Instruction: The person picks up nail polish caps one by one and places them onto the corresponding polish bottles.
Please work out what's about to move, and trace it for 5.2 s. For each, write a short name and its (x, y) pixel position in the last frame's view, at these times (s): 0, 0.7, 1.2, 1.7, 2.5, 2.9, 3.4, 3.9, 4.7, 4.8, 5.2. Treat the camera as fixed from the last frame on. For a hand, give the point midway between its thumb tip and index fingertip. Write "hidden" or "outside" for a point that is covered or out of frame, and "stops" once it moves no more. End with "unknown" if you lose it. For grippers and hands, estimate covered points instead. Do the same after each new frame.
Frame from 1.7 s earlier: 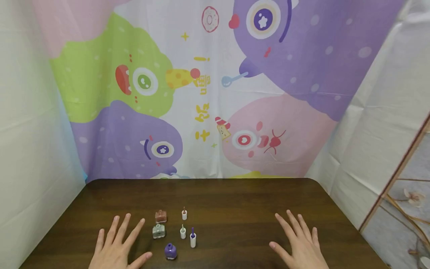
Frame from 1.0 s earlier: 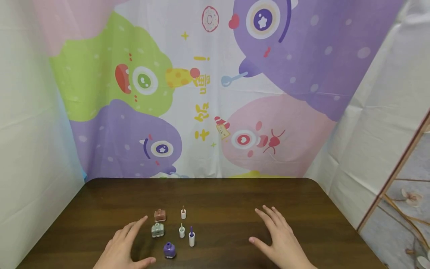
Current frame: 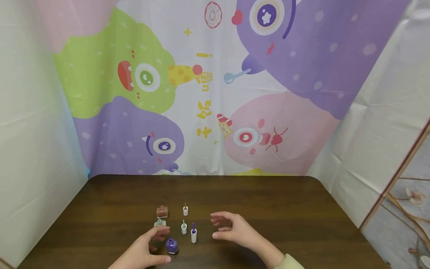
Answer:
purple nail polish bottle: (172, 247) (172, 247) (171, 246) (172, 246) (173, 247) (176, 243) (176, 235) (180, 227) (185, 210) (186, 209) (194, 206)
white cap with purple brush: (193, 235) (193, 235) (193, 235) (194, 236) (200, 232) (204, 228) (211, 225) (218, 216) (233, 205) (235, 202) (242, 195)
left hand: (170, 235) (175, 240) (174, 242) (174, 243) (175, 243) (178, 239) (179, 231) (182, 223) (186, 208) (188, 205) (195, 203)
right hand: (210, 219) (198, 227) (193, 230) (191, 233) (196, 228) (201, 224) (208, 220) (214, 213) (229, 201) (231, 198) (238, 191)

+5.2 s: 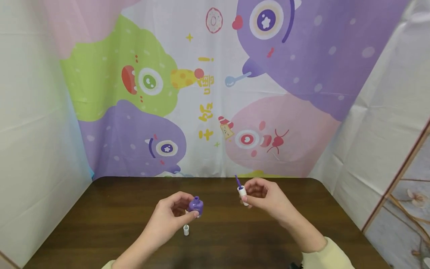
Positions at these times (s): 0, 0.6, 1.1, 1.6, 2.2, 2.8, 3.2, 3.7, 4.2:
purple nail polish bottle: (196, 207) (206, 209) (210, 215) (213, 219) (212, 221) (211, 222) (212, 222) stops
white cap with purple brush: (243, 196) (246, 194) (244, 198) (247, 201) (246, 205) (244, 206) (243, 207) (240, 209) (238, 212)
left hand: (197, 204) (206, 207) (210, 212) (213, 215) (212, 217) (213, 218) (214, 217) stops
right hand: (240, 192) (241, 190) (239, 194) (240, 198) (239, 202) (236, 204) (236, 204) (233, 207) (232, 209)

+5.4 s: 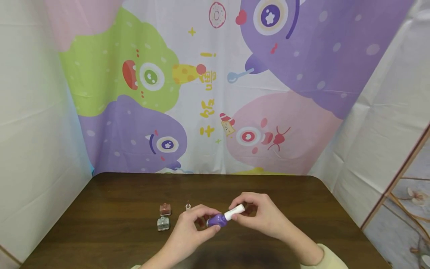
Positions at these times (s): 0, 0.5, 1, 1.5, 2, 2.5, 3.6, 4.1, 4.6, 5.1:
purple nail polish bottle: (217, 222) (219, 221) (221, 220) (224, 218) stops
white cap with purple brush: (234, 212) (234, 210) (232, 206) (231, 203) stops
left hand: (219, 217) (220, 217) (222, 215) (225, 213) stops
right hand: (229, 209) (228, 207) (227, 204) (227, 201) (228, 201) (227, 201) (225, 197) (224, 197) (226, 198) (227, 199)

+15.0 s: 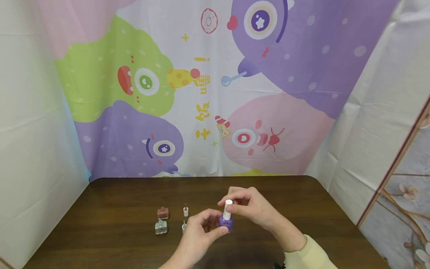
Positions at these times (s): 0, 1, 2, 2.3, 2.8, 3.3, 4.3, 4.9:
purple nail polish bottle: (226, 223) (227, 224) (227, 225) (226, 225) (227, 225) (226, 223) (222, 219) (234, 206)
white cap with purple brush: (228, 209) (229, 210) (229, 212) (228, 211) (229, 211) (227, 209) (225, 206) (237, 193)
left hand: (225, 218) (226, 219) (225, 219) (225, 218) (226, 218) (225, 217) (222, 213) (209, 206)
right hand: (221, 203) (225, 206) (221, 203) (220, 205) (221, 204) (220, 202) (218, 199) (231, 187)

